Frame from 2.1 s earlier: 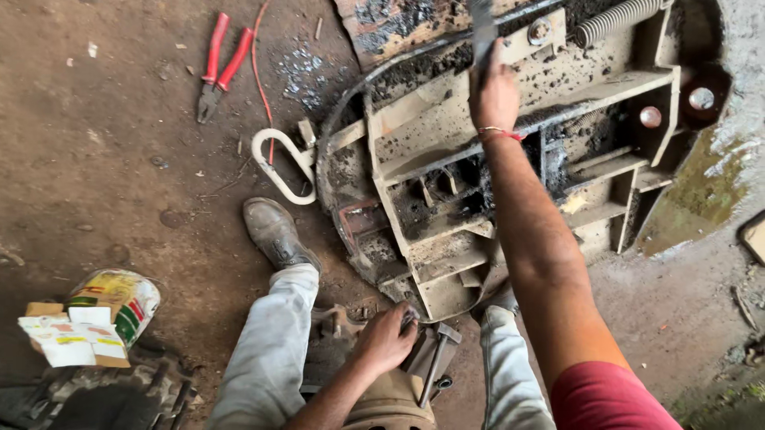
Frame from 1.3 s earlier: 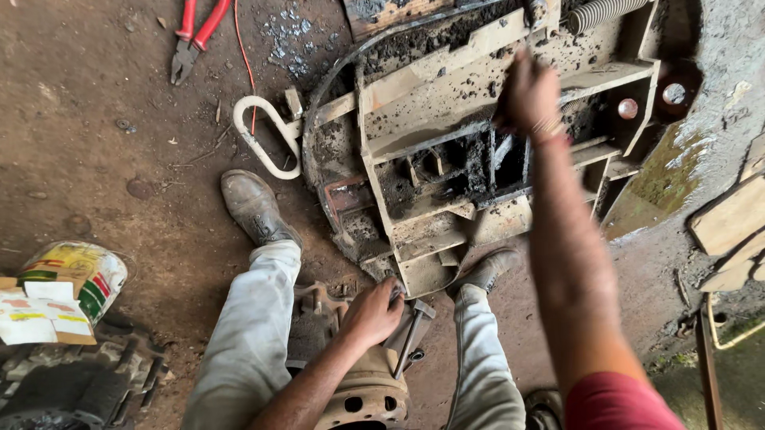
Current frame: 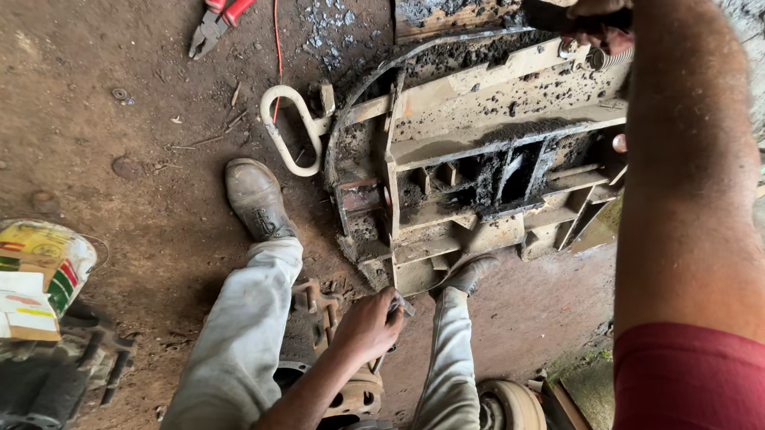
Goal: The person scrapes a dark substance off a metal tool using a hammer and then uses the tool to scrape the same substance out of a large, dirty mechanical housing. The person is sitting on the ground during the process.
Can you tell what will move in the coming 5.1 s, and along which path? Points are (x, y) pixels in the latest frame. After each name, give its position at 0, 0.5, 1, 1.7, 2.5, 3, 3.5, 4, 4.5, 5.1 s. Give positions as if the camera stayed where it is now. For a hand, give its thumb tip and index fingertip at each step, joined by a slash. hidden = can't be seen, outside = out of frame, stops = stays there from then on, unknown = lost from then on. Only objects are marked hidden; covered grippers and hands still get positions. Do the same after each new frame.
bent flat metal scraper: (547, 17) (486, 28) (585, 37) (516, 77) (489, 223) (495, 230) (522, 224) (518, 204) (511, 209) (522, 211)
small dark red rag: (588, 38) (564, 54) (526, 84) (488, 114) hidden hidden (491, 267) (516, 255) (520, 246) (533, 254)
left hand: (398, 315)/(395, 310) (399, 312)/(394, 307) (394, 313)/(392, 305) (406, 316)/(399, 310) (415, 319)/(408, 313) (416, 314)/(408, 305) (410, 311)/(401, 303) (409, 311)/(401, 307) (413, 306)/(403, 297) (414, 306)/(406, 304)
right hand: (563, 32)/(574, 51) (511, 29)/(521, 55) (566, 33)/(573, 20) (507, 85)/(513, 83) (485, 246)/(482, 238) (492, 248)/(484, 251) (509, 242)/(498, 246) (513, 232)/(510, 238) (512, 221)/(509, 229) (524, 225)/(518, 233)

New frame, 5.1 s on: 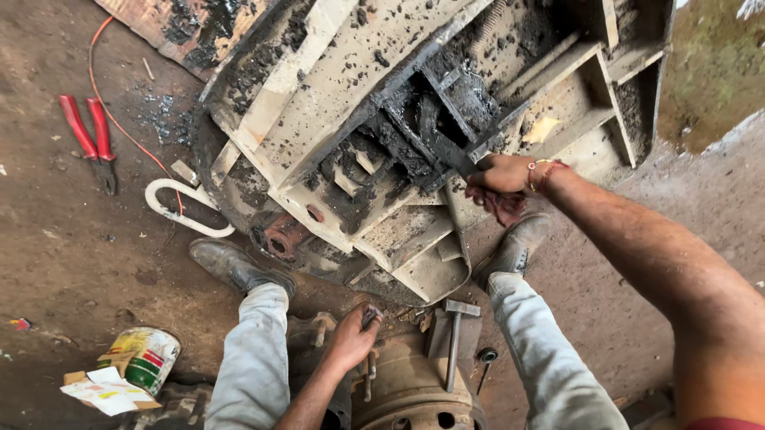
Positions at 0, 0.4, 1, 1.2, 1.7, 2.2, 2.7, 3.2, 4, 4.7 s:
bent flat metal scraper: (459, 160) (446, 93) (439, 109) (436, 114) (430, 128) (468, 173) (460, 176) (469, 193) (460, 201) (520, 177)
small dark red rag: (503, 205) hidden hidden hidden (484, 147) (510, 217) (499, 220) (507, 249) hidden hidden
right hand: (470, 176)/(472, 188) (475, 128)/(487, 124) (443, 91)/(449, 81) (444, 105)/(447, 95) (454, 146)/(456, 139) (478, 190)/(481, 206) (467, 192)/(466, 203) (472, 212)/(472, 225) (458, 218)/(476, 217) (547, 189)/(555, 179)

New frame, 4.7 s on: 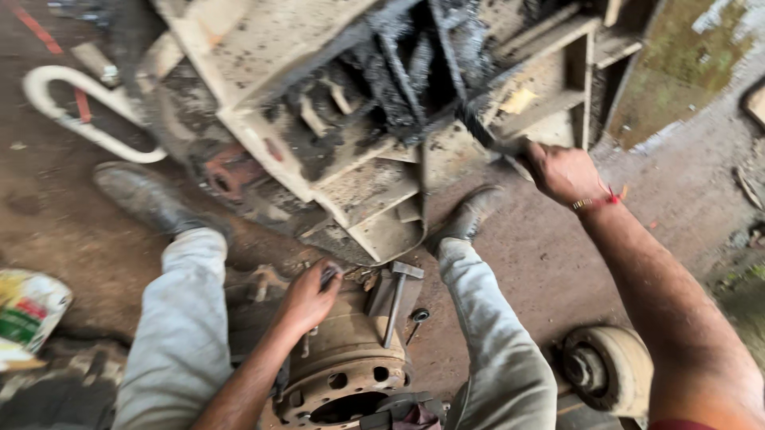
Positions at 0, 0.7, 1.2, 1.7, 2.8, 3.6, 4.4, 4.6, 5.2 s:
bent flat metal scraper: (502, 146) (478, 127) (503, 120) (447, 125) (420, 158) (412, 152) (415, 146) (404, 151) (404, 131)
small dark red rag: hidden hidden hidden hidden (434, 228) (435, 202) (445, 199) (412, 210) (419, 190)
small gray greasy wad: (329, 275) (344, 269) (352, 265) (349, 268) (330, 277) stops
left hand: (338, 278)/(337, 276) (354, 277)/(352, 277) (362, 269)/(357, 268) (359, 267)/(355, 265) (340, 274)/(335, 265) (345, 279)/(343, 280) (343, 277)/(343, 276) (344, 278)/(345, 278) (342, 282)/(340, 275)
right hand: (526, 162)/(535, 153) (500, 140)/(523, 119) (509, 135)/(533, 116) (474, 132)/(488, 116) (427, 175)/(436, 200) (426, 168)/(420, 179) (431, 160)/(428, 174) (412, 164)/(412, 177) (410, 144)/(409, 160)

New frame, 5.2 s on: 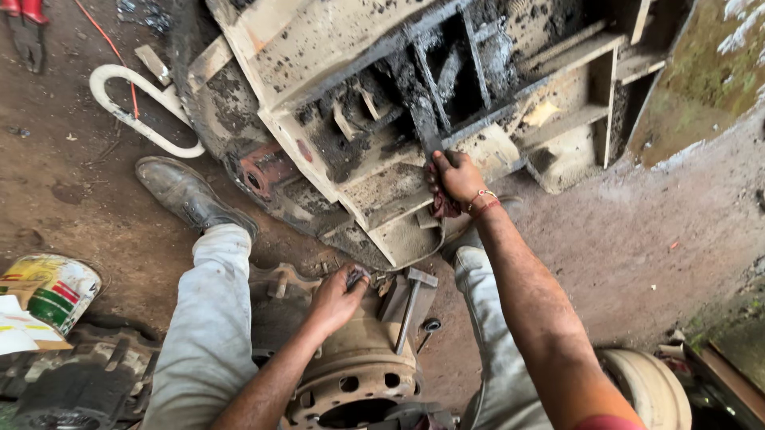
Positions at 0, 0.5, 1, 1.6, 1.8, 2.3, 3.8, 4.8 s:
bent flat metal scraper: (430, 141) (418, 105) (412, 110) (415, 110) (418, 114) outside outside hidden
small dark red rag: (442, 198) (424, 174) (412, 174) (418, 170) (421, 175) hidden hidden outside
small gray greasy wad: (355, 277) (350, 279) (351, 282) (348, 280) (348, 283) (346, 274) (326, 269) (318, 264)
left hand: (364, 284)/(361, 278) (361, 284)/(358, 280) (360, 287)/(359, 289) (358, 287)/(356, 284) (359, 288)/(356, 285) (353, 282)/(353, 281) (331, 276)/(332, 275) (321, 277)/(325, 275)
right hand: (435, 154)/(434, 170) (422, 133)/(422, 153) (412, 128)/(410, 144) (416, 131)/(417, 150) (422, 131)/(422, 150) outside outside outside

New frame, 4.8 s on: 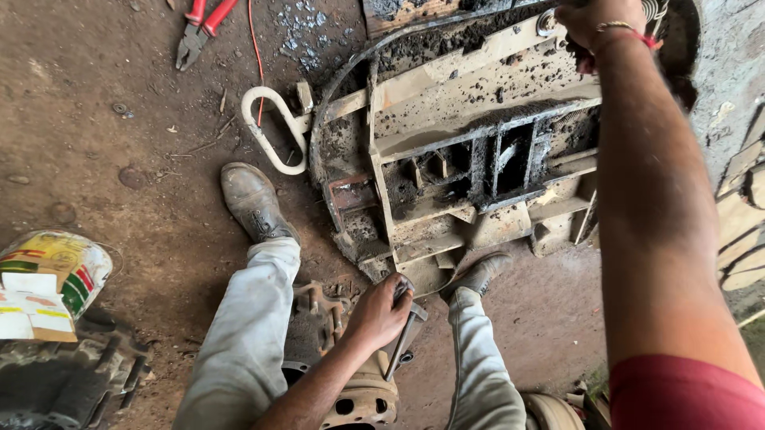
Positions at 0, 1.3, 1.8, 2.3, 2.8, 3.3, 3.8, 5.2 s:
bent flat metal scraper: hidden hidden (514, 30) (550, 24) (524, 31) (495, 37) (445, 173) outside
small dark red rag: (581, 57) (573, 48) (527, 80) hidden hidden hidden hidden hidden
small gray greasy wad: (402, 288) (398, 290) (400, 289) (396, 293) (395, 299) (394, 300) (390, 289) outside
left hand: (406, 299)/(405, 298) (404, 299)/(403, 296) (406, 300)/(405, 298) (402, 301)/(400, 296) (399, 305)/(398, 300) (400, 304)/(399, 303) (400, 293)/(397, 299) outside
right hand: (559, 17)/(575, 22) (517, 34)/(547, 31) (491, 47)/(509, 46) (528, 23)/(537, 20) (514, 26)/(520, 24) (485, 63)/(490, 42) (428, 207)/(426, 195) outside

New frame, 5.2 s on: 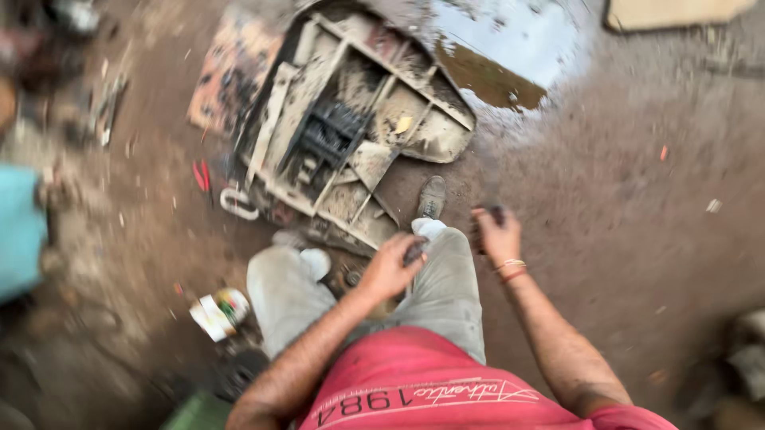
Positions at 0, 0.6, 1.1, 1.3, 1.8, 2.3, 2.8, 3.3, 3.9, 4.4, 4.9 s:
bent flat metal scraper: (496, 215) (547, 200) (445, 224) (512, 236) (555, 196) (602, 152) (504, 149) (365, 283) (348, 228) (358, 184) (341, 166)
small dark red rag: hidden (582, 250) (491, 267) (515, 258) (579, 235) (645, 211) (563, 182) (431, 303) (390, 250) (388, 208) (367, 188)
small gray greasy wad: (414, 252) hidden hidden hidden hidden hidden (479, 386) (414, 349) (391, 335) hidden hidden
left hand: (421, 261)/(420, 245) (420, 349)/(423, 339) outside outside (512, 390)/(491, 374) (411, 403)/(419, 403) (485, 379)/(484, 380) (417, 345)/(416, 347) (390, 326)/(392, 325) (343, 229)/(351, 233) (292, 202)/(294, 205)
right hand: (477, 214)/(480, 215) (556, 220)/(571, 237) (464, 248)/(476, 254) (468, 265)/(479, 271) (562, 250)/(572, 246) (618, 190)/(623, 191) (523, 172)/(544, 171) (398, 301)/(404, 279) (366, 244)/(368, 228) (369, 203)/(372, 193) (349, 182)/(351, 170)

